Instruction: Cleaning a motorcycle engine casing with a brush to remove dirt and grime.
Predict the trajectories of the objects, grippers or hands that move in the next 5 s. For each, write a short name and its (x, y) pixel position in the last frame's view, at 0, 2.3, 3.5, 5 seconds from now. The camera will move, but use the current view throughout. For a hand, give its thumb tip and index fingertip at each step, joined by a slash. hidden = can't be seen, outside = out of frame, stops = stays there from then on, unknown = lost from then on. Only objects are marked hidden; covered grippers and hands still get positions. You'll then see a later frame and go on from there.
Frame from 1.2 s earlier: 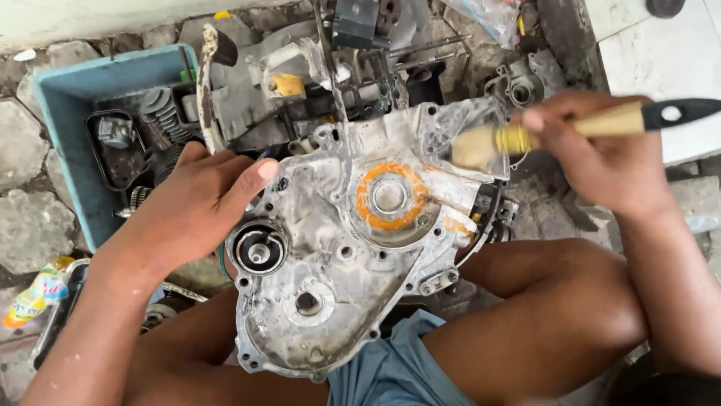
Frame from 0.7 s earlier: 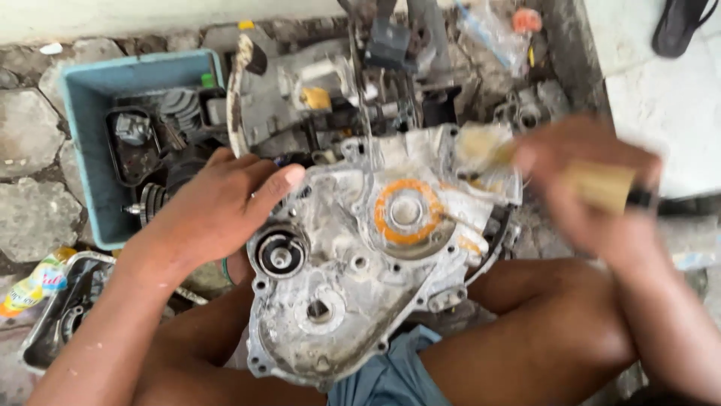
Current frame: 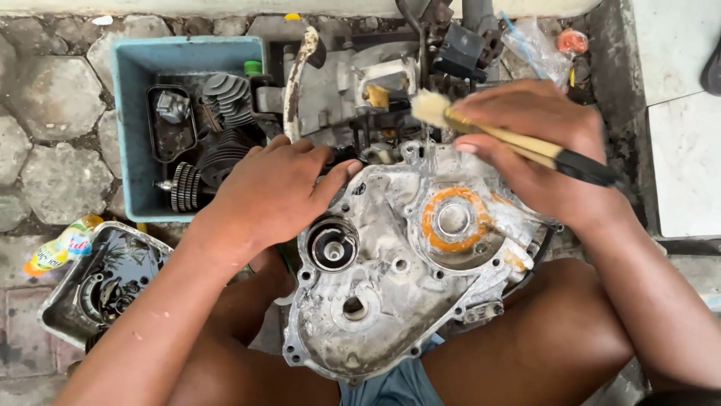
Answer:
wooden paintbrush with black handle tip: (518, 140) (485, 177) (262, 231) (342, 393)
silver engine casing with orange ring and lever: (412, 257) (409, 258) (414, 258) (433, 248)
left hand: (352, 169)/(320, 178) (336, 181)/(322, 158) (319, 167)/(320, 135) (335, 168)/(323, 138)
right hand: (460, 146)/(463, 113) (451, 190)/(438, 175) (269, 271)/(253, 267) (319, 385)/(301, 388)

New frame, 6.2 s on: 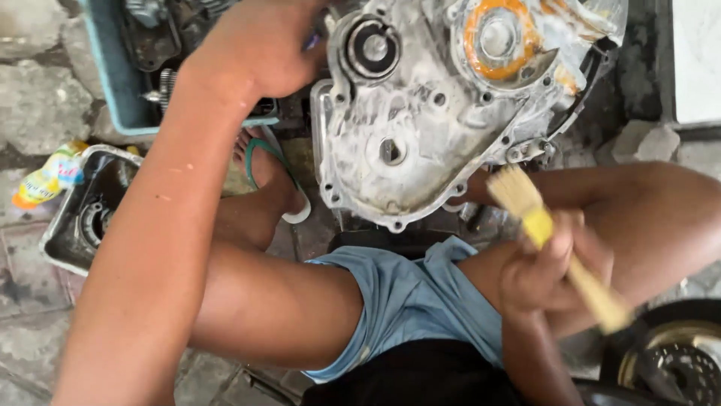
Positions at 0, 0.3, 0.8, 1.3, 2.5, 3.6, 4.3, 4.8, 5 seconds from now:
wooden paintbrush with black handle tip: (572, 268) (548, 232) (523, 196) (509, 174) (624, 232) (672, 128) (615, 175) (628, 170) (650, 162)
silver engine casing with orange ring and lever: (451, 96) (433, 83) (433, 85) (437, 91) (438, 95) stops
left hand: (331, 42)/(343, 8) (291, 52)/(319, 13) (319, 52)/outside (315, 66)/(305, 29) (299, 91)/(294, 88) (314, 82)/(308, 57) (312, 85)/(307, 60) (311, 97)/(307, 58) (307, 94)/(306, 57)
right hand: (564, 203)/(575, 237) (377, 205)/(392, 207) (410, 179)/(427, 175) (499, 182)/(507, 179) (586, 216)/(570, 221) (655, 98)/(647, 79) (572, 174)/(568, 149) (600, 153)/(587, 176) (631, 132)/(609, 143)

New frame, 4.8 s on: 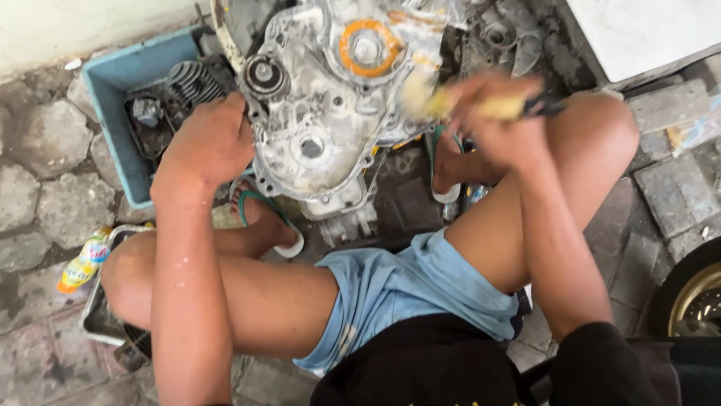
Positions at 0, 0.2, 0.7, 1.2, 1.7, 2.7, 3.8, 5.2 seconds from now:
wooden paintbrush with black handle tip: (482, 106) (490, 94) (414, 202) (443, 184) (424, 187) (376, 239) (274, 271) (296, 74)
silver engine casing with orange ring and lever: (345, 98) (344, 99) (341, 100) (345, 98) (344, 102) (337, 109) (326, 106) (350, 93)
left hand: (239, 118)/(237, 97) (237, 117)/(237, 97) (241, 126)/(241, 115) (242, 131)/(242, 120) (237, 125)/(237, 131) (232, 141)/(246, 127) (188, 108)/(184, 121) (224, 90)/(231, 80)
right hand: (457, 100)/(456, 120) (466, 76)/(457, 90) (398, 182)/(393, 168) (449, 165)/(440, 154) (416, 170)/(396, 157) (360, 230)/(359, 219) (277, 228)/(299, 249) (258, 84)/(290, 102)

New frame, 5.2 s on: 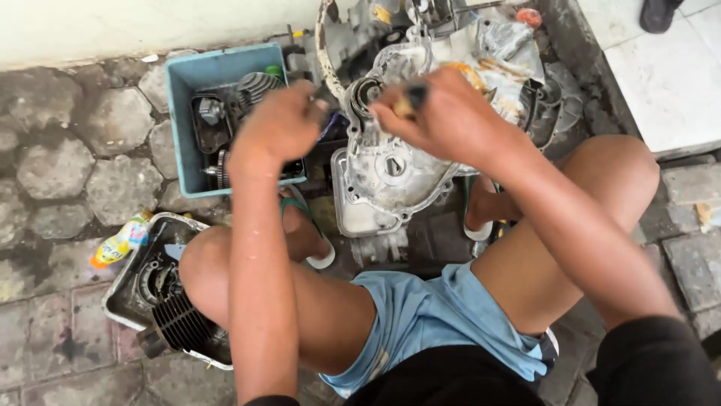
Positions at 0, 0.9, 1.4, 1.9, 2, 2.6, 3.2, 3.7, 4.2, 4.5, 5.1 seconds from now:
wooden paintbrush with black handle tip: (406, 104) (459, 146) (445, 171) (455, 175) (458, 175) (451, 197) (485, 205) (456, 169) (443, 180) (458, 173) (463, 201)
left hand: (326, 107)/(327, 99) (332, 123)/(338, 100) (328, 118)/(334, 74) (307, 74)/(317, 48) (316, 79)/(321, 56) (332, 94)/(287, 116) (327, 96)/(290, 128) (313, 95)/(292, 131) (305, 95)/(292, 128) (304, 96)/(292, 129) (301, 102)/(295, 117)
right hand: (373, 108)/(390, 127) (430, 141)/(426, 133) (418, 174)/(410, 175) (421, 172)/(412, 165) (427, 169)/(417, 165) (436, 179)/(428, 175) (458, 190)/(448, 178) (436, 157)/(420, 155) (419, 182)/(418, 191) (441, 163)/(432, 153) (435, 198)/(433, 205)

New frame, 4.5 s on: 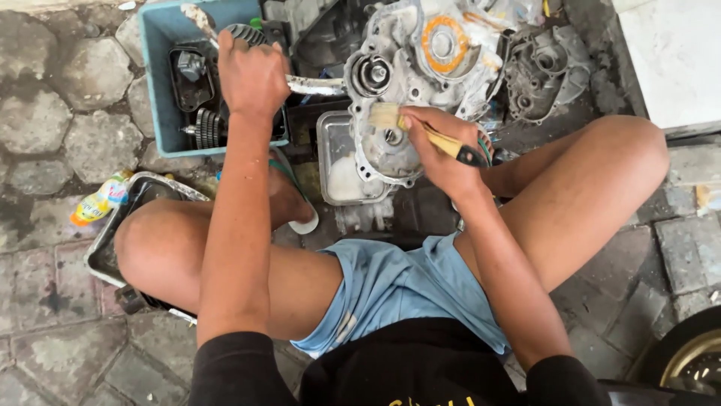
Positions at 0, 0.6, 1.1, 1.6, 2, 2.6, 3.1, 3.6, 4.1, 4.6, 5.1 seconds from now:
wooden paintbrush with black handle tip: (428, 134) (434, 166) (418, 149) (410, 144) (451, 148) (458, 158) (444, 164) (457, 138) (439, 172) (448, 157) (451, 159)
silver engine casing with orange ring and lever: (421, 89) (421, 88) (421, 89) (423, 85) (418, 97) (423, 94) (423, 97) (410, 118) (404, 127) (392, 144) (400, 147)
left hand: (277, 46)/(265, 84) (277, 54)/(272, 71) (272, 61)/(267, 69) (276, 53)/(271, 69) (285, 41)/(278, 43) (348, 86)/(323, 70) (379, 103)/(354, 89) (372, 107)/(355, 86) (371, 108)/(366, 102) (365, 112)/(370, 120) (367, 134)/(361, 120)
right hand: (409, 122)/(403, 112) (404, 160)/(403, 169) (401, 129)/(411, 157) (380, 141)/(369, 134) (427, 143)/(423, 145) (442, 148)/(433, 144) (423, 156)/(412, 158) (438, 133)/(430, 138) (416, 144)/(420, 158) (421, 138)/(433, 158) unknown

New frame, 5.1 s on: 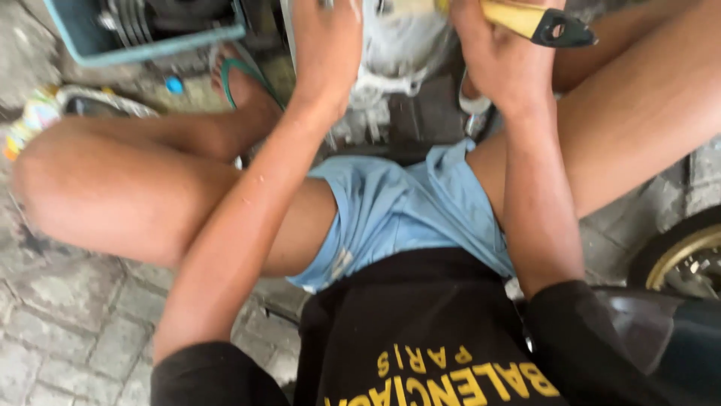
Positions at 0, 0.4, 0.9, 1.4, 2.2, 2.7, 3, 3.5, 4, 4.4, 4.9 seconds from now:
wooden paintbrush with black handle tip: (485, 46) (490, 49) (494, 19) (474, 41) outside outside outside outside outside outside outside
silver engine casing with orange ring and lever: (403, 28) outside outside outside outside outside outside outside outside outside outside
left hand: (353, 8)/outside outside outside outside outside outside outside outside outside outside outside

